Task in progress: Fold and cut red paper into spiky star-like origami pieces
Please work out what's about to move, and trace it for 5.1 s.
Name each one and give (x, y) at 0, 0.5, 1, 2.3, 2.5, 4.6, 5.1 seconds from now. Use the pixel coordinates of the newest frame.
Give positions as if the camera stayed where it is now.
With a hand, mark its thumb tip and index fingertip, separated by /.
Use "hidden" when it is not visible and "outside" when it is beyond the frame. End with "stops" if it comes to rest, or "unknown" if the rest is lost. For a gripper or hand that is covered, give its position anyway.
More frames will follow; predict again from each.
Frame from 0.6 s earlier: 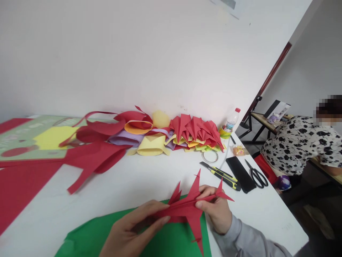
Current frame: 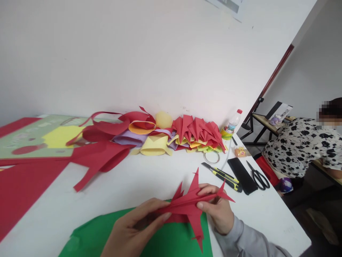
red origami paper airplane: (191, 203) (192, 203) (192, 203) (204, 183) hidden (191, 209) (186, 207)
left hand: (170, 214)/(169, 208) (171, 214)/(169, 209) (171, 214)/(170, 210) (163, 215)/(171, 216) (165, 213)/(171, 215) unknown
right hand: (197, 207)/(199, 197) (198, 204)/(201, 198) (198, 204)/(202, 199) (209, 184)/(211, 182) unknown

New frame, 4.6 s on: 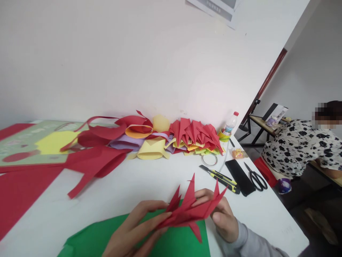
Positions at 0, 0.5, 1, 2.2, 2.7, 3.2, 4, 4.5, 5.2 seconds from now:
red origami paper airplane: (188, 213) (183, 211) (184, 221) (187, 223) (188, 224) (193, 234) (197, 228) stops
right hand: (213, 221)/(193, 207) (198, 212)/(188, 216) (195, 225)/(179, 236) (202, 215)/(201, 210) (203, 209)/(203, 210) (197, 222)/(198, 219) (195, 212)/(200, 196) (199, 211)/(204, 197) (203, 206)/(204, 201)

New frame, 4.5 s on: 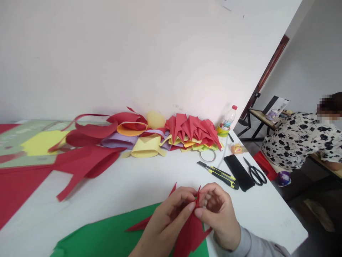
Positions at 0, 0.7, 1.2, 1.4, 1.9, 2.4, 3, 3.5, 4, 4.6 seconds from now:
red origami paper airplane: (191, 232) (192, 230) (194, 232) (193, 232) (198, 213) (203, 200) (205, 194) (206, 203) (202, 218) (201, 217)
left hand: (197, 202)/(197, 207) (198, 202)/(198, 206) (200, 206)/(200, 209) (200, 206)/(196, 211) (185, 195)/(184, 184) (202, 215)/(203, 186) (197, 209)/(206, 191) (202, 208)/(208, 209) (204, 206)/(204, 217) (200, 201)/(197, 220)
right hand: (194, 212)/(199, 196) (199, 205)/(200, 200) (197, 204)/(202, 197) (197, 201)/(205, 181) (217, 185)/(221, 172) (225, 179)/(230, 173) (205, 202)/(213, 174) (205, 203)/(211, 182) (218, 194)/(211, 190) (207, 198)/(209, 192)

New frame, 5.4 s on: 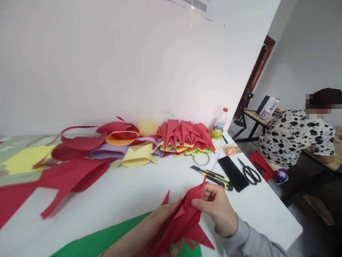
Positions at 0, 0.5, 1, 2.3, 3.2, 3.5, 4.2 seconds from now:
red origami paper airplane: (185, 220) (187, 215) (185, 216) (193, 216) (188, 220) (191, 206) (196, 196)
left hand: (183, 194)/(189, 231) (192, 215)/(189, 220) (185, 217)/(187, 227) (192, 231)/(198, 199) (190, 212)/(184, 234) unknown
right hand: (191, 202)/(193, 200) (188, 206)/(191, 198) (186, 204)/(190, 204) (197, 188)/(195, 195) (191, 200)/(195, 205) (197, 191)/(199, 195) (201, 186)/(203, 187)

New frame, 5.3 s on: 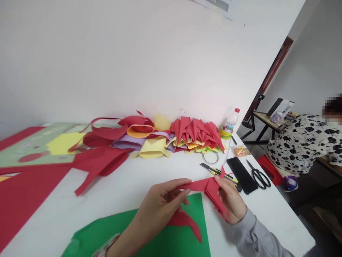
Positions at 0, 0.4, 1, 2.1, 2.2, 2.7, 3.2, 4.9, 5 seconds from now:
red origami paper airplane: (209, 188) (210, 186) (208, 185) (211, 183) (210, 183) (207, 184) (204, 186) (210, 214) (208, 217)
left hand: (191, 190)/(193, 184) (189, 189)/(191, 183) (177, 185)/(188, 178) (180, 182)/(182, 178) (184, 182)/(183, 183) (179, 178)/(176, 185) (176, 176)/(173, 174) (193, 214)/(196, 200) (192, 208)/(196, 198)
right hand: (215, 175)/(214, 185) (218, 175)/(216, 181) (217, 178)/(216, 180) (218, 179)/(216, 177) (219, 180)/(217, 177) (216, 184)/(214, 184) (213, 184)/(211, 183) (214, 186)/(210, 196) (211, 190)/(208, 200)

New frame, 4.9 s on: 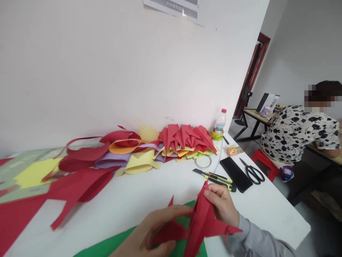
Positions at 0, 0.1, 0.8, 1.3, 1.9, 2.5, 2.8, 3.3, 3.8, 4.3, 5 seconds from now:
red origami paper airplane: (201, 221) (199, 225) (188, 243) (188, 244) (190, 242) (189, 245) (187, 242) (193, 215) (194, 197) (193, 203) (195, 207)
left hand: (180, 226)/(185, 211) (179, 220)/(185, 208) (193, 215)/(194, 212) (192, 211)/(192, 212) (190, 208)/(191, 212) (188, 214)/(196, 219) (184, 208)/(185, 204) (168, 196)/(174, 192) (182, 211)/(192, 198) (189, 216)/(189, 195) (191, 220)/(198, 205)
right hand: (203, 192)/(202, 203) (200, 197)/(200, 207) (189, 212)/(202, 231) (190, 209)/(197, 224) (190, 211)/(192, 224) (187, 209)/(198, 222) (190, 208)/(194, 224) (203, 187)/(205, 197) (208, 181)/(206, 191) (200, 194)/(199, 195) (204, 197)/(203, 185)

